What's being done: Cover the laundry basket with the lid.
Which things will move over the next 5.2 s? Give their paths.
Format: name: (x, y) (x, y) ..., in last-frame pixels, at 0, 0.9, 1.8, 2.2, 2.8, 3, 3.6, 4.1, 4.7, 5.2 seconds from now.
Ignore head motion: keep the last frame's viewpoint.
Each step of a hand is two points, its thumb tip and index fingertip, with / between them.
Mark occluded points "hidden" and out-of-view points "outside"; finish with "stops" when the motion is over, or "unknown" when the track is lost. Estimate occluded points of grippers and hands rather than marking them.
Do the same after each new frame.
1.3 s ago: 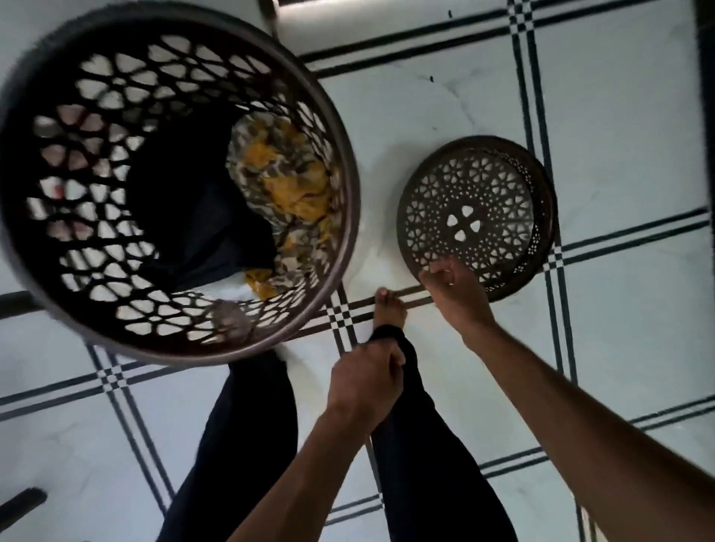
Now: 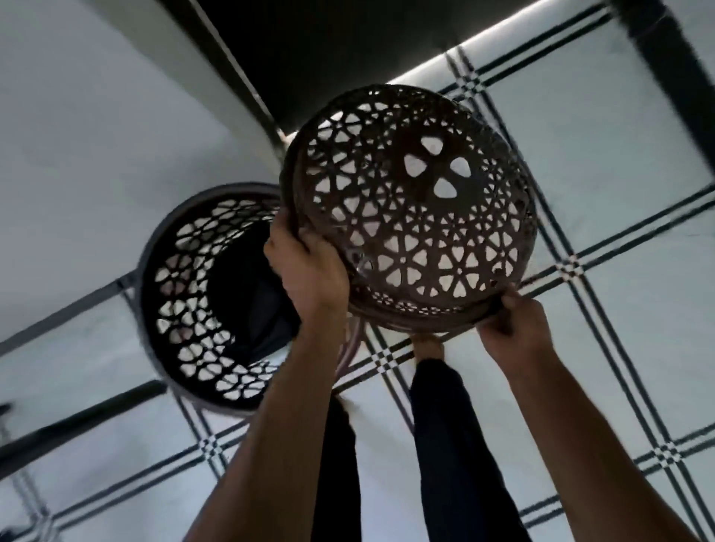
brown perforated basket lid: (411, 207) (252, 288) (279, 316) (284, 314) (286, 327) (285, 328) (285, 329) (287, 328) (295, 329) (301, 327)
brown perforated laundry basket: (246, 300) (246, 300) (273, 323) (277, 320) (276, 328) (274, 328) (274, 329) (278, 332) (289, 334) (295, 331)
left hand: (301, 231)/(288, 214) (206, 412)/(201, 397) (156, 377)/(183, 373) (169, 362)/(185, 368) (160, 271)/(172, 279) (161, 274)/(172, 284) (165, 275)/(175, 290) (174, 381)/(194, 383) (224, 433)/(235, 430) (260, 447)/(261, 435)
right hand: (497, 288)/(490, 279) (351, 312)/(368, 296) (366, 274)/(360, 277) (369, 267)/(358, 258) (219, 222)/(224, 218) (223, 227)/(227, 223) (212, 222)/(241, 223) (338, 237)/(336, 248) (397, 321)/(392, 314) (398, 373)/(400, 360)

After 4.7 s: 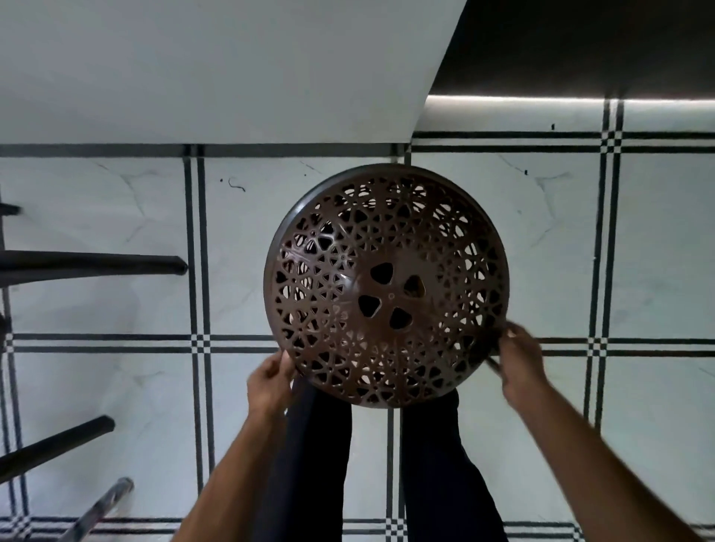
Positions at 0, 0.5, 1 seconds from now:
brown perforated basket lid: (388, 286) (389, 287) (393, 235)
brown perforated laundry basket: (388, 289) (389, 289) (394, 241)
left hand: (294, 348)/(303, 351) (316, 375)/(320, 365) (319, 335)/(326, 331)
right hand: (494, 328)/(487, 319) (468, 372)/(468, 361) (477, 316)/(466, 311)

